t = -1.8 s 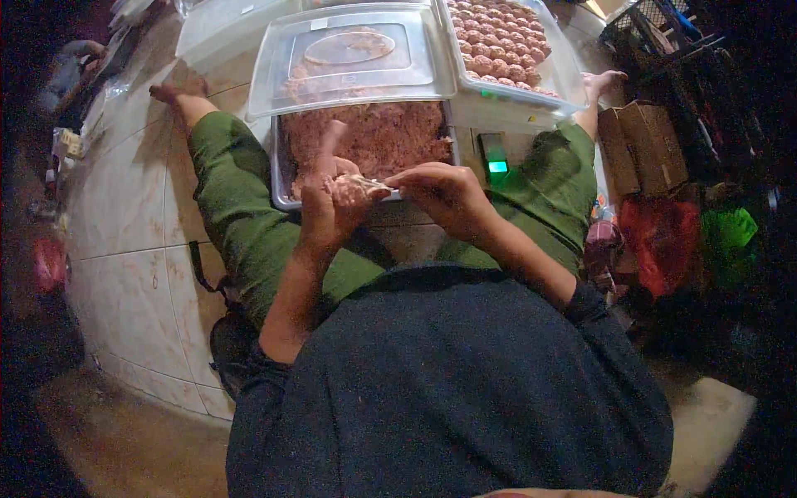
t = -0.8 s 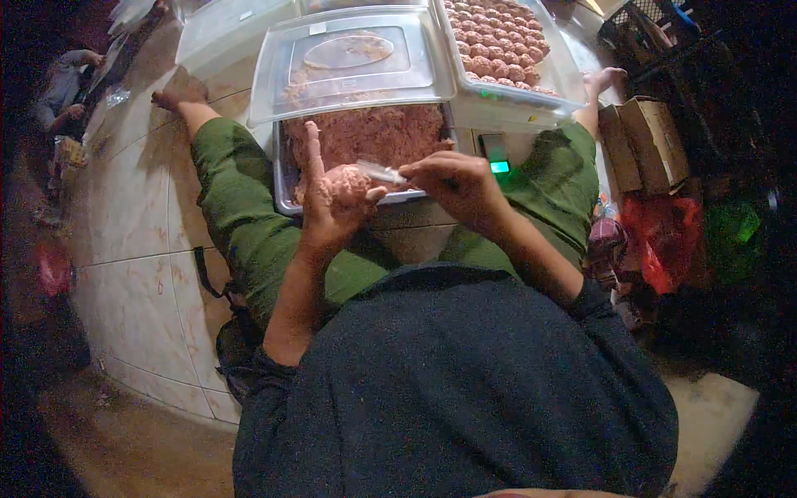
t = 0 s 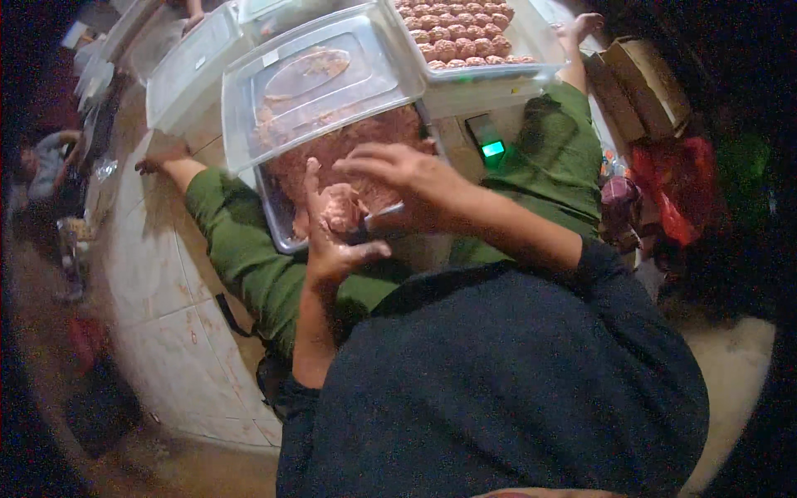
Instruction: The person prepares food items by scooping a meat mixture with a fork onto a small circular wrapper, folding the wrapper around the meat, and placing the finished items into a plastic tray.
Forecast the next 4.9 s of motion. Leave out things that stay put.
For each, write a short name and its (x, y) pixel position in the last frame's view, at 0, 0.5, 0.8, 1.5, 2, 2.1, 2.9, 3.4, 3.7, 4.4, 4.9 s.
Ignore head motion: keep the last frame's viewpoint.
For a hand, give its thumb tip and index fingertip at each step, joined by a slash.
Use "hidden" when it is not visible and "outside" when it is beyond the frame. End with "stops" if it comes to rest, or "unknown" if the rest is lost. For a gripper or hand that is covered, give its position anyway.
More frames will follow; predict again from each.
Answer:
metal fork: hidden hidden (411, 169) (411, 169) (411, 169) (411, 169) (411, 169) (411, 169) (398, 162) (373, 149) (514, 30)
meat-filled dumpling: (340, 207) (473, 84) (517, 29) (502, 36) (503, 31) hidden hidden hidden hidden hidden hidden
round dumpling wrapper: hidden hidden hidden hidden hidden hidden hidden hidden (414, 172) (277, 206) (299, 198)
left hand: (388, 237)/(319, 163) (381, 216)/(324, 160) (375, 204)/(329, 157) (361, 201)/(326, 163) (345, 191)/(319, 162) (346, 188)/(326, 167) (336, 188)/(330, 180) (339, 189)/(332, 181) (379, 211)/(355, 175) (286, 216)/(270, 200) (284, 195)/(296, 183)
right hand: (380, 211)/(343, 166) (468, 105)/(455, 76) (515, 42)/(515, 22) (497, 45)/(501, 16) (514, 34)/(496, 17) (506, 25)/(512, 20) (462, 142)/(462, 137) (467, 142)/(475, 139) (420, 157)/(430, 151) (394, 149)/(387, 148) (526, 38)/(520, 28)

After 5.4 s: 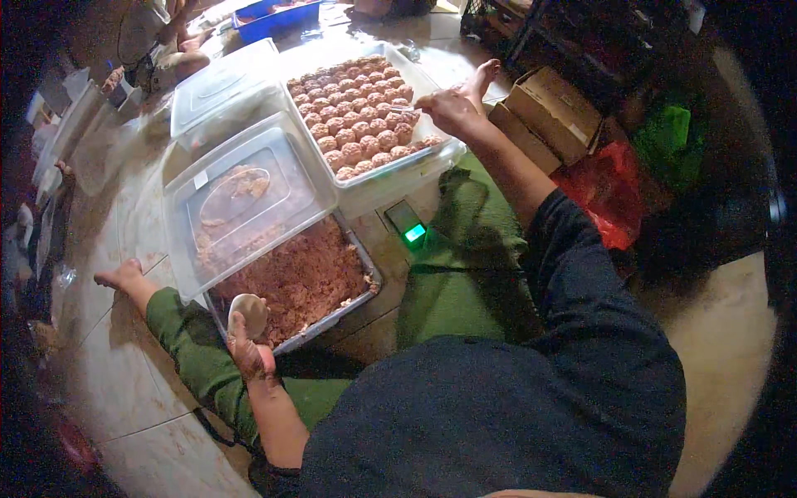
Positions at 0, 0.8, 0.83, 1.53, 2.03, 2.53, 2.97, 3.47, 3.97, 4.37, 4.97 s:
metal fork: (411, 110) (369, 182) (367, 186) (324, 270) (299, 294) (294, 307) (282, 306) (304, 272) (300, 282) (297, 291) (297, 295)
round dumpling wrapper: (248, 315) (217, 331) (217, 332) (251, 320) (279, 313) (279, 315) (283, 321) (257, 320) (233, 325) (243, 325) (267, 325)
left hand: (234, 313)/(246, 303) (203, 334)/(201, 316) (203, 334)/(202, 316) (238, 318)/(237, 297) (253, 313)/(267, 289) (245, 318)/(268, 290) (244, 324)/(274, 294) (210, 337)/(243, 297) (193, 343)/(219, 304) (203, 340)/(231, 302) (259, 319)/(254, 296)
right hand: (425, 110)/(417, 109) (312, 272)/(314, 269) (311, 276)/(312, 274) (327, 273)/(331, 271) (313, 291)/(306, 286) (305, 311)/(306, 308) (298, 303)/(286, 299) (321, 274)/(315, 266) (326, 275)/(330, 272) (296, 297)/(300, 291) (312, 297)/(307, 292)

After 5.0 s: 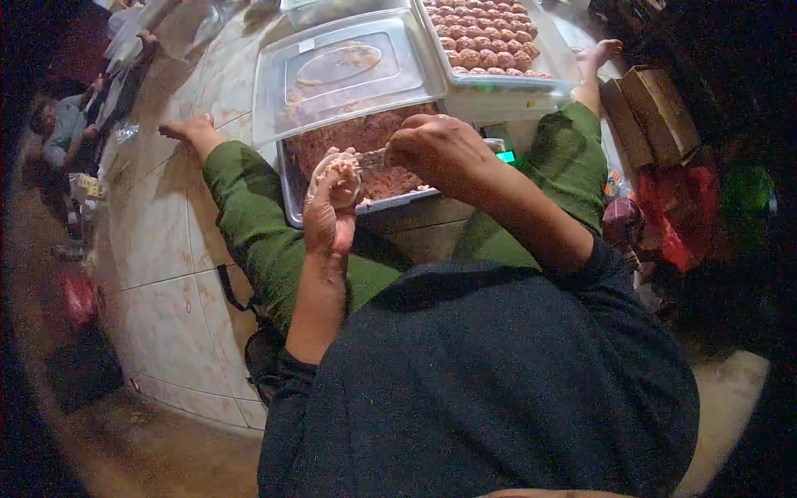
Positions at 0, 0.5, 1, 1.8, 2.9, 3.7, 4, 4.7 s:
metal fork: (382, 157) (364, 163) (363, 183) (392, 116) (375, 175) (385, 165) (369, 172) (359, 171)
round dumpling wrapper: (337, 181) (341, 181) (346, 179) (360, 156) (349, 177) (356, 159) (342, 179) (335, 164)
left hand: (333, 170)/(335, 150) (313, 175)/(340, 151) (288, 177)/(345, 149) (372, 192)/(334, 139) (389, 173)/(333, 130) (382, 162)/(300, 127) (388, 168)/(312, 124) (378, 165)/(303, 129)
right hand: (399, 161)/(395, 156) (384, 162)/(384, 156) (379, 180)/(382, 173) (391, 145)/(381, 150) (385, 187)/(375, 183) (385, 178)/(376, 173) (386, 185)/(381, 183) (381, 189)/(376, 178)

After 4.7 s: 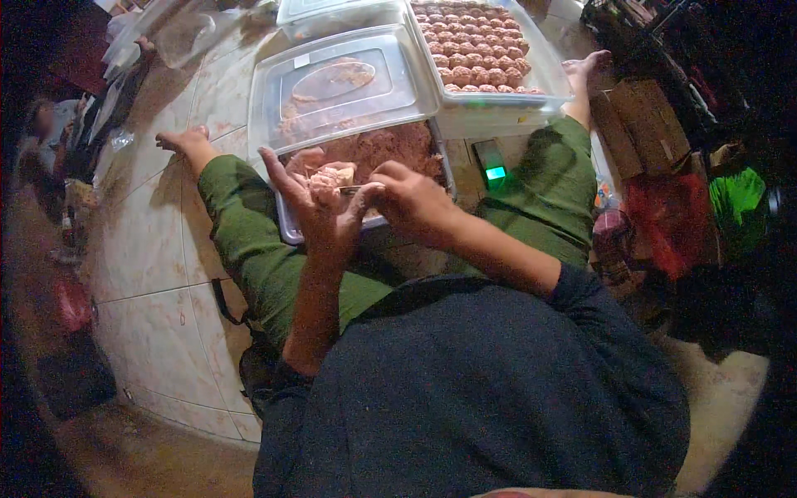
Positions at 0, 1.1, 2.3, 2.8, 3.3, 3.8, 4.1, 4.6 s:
metal fork: (352, 188) (377, 173) (376, 186) (374, 194) (375, 188) (361, 194) stops
round dumpling wrapper: (330, 182) (331, 192) (332, 201) (343, 203) (338, 204) (339, 205) (337, 203) (307, 201)
left hand: (372, 184)/(299, 147) (363, 193)/(307, 159) (371, 200)/(341, 175) (373, 202)/(361, 192) (371, 203)/(339, 176) (363, 197)/(349, 188) (362, 202)/(348, 193) (336, 194)/(301, 163)
right hand: (374, 206)/(369, 195) (394, 177)/(387, 168) (401, 183)/(393, 178) (391, 200)/(384, 186) (398, 181)/(388, 177) (381, 186)/(373, 184) (382, 188)/(372, 180) (397, 166)/(399, 166)

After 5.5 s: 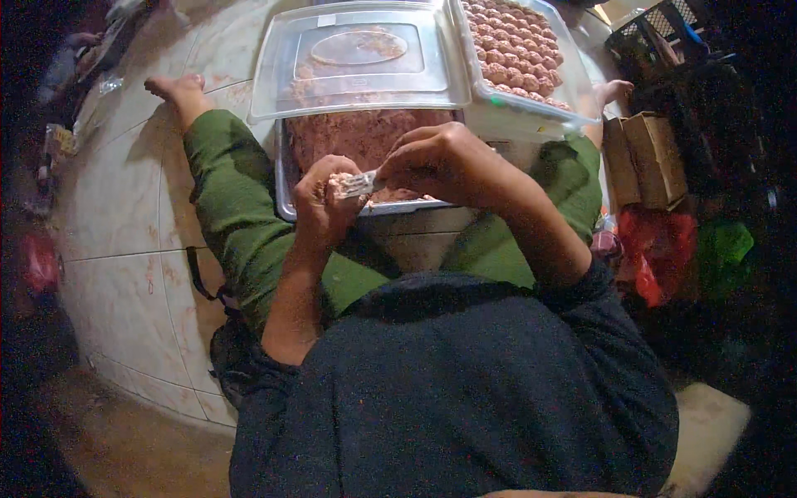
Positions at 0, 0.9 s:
metal fork: (371, 182) (430, 162)
round dumpling wrapper: (339, 187) (357, 180)
left hand: (360, 178)/(355, 179) (403, 200)/(359, 136)
right hand: (404, 179)/(394, 173) (454, 165)/(448, 161)

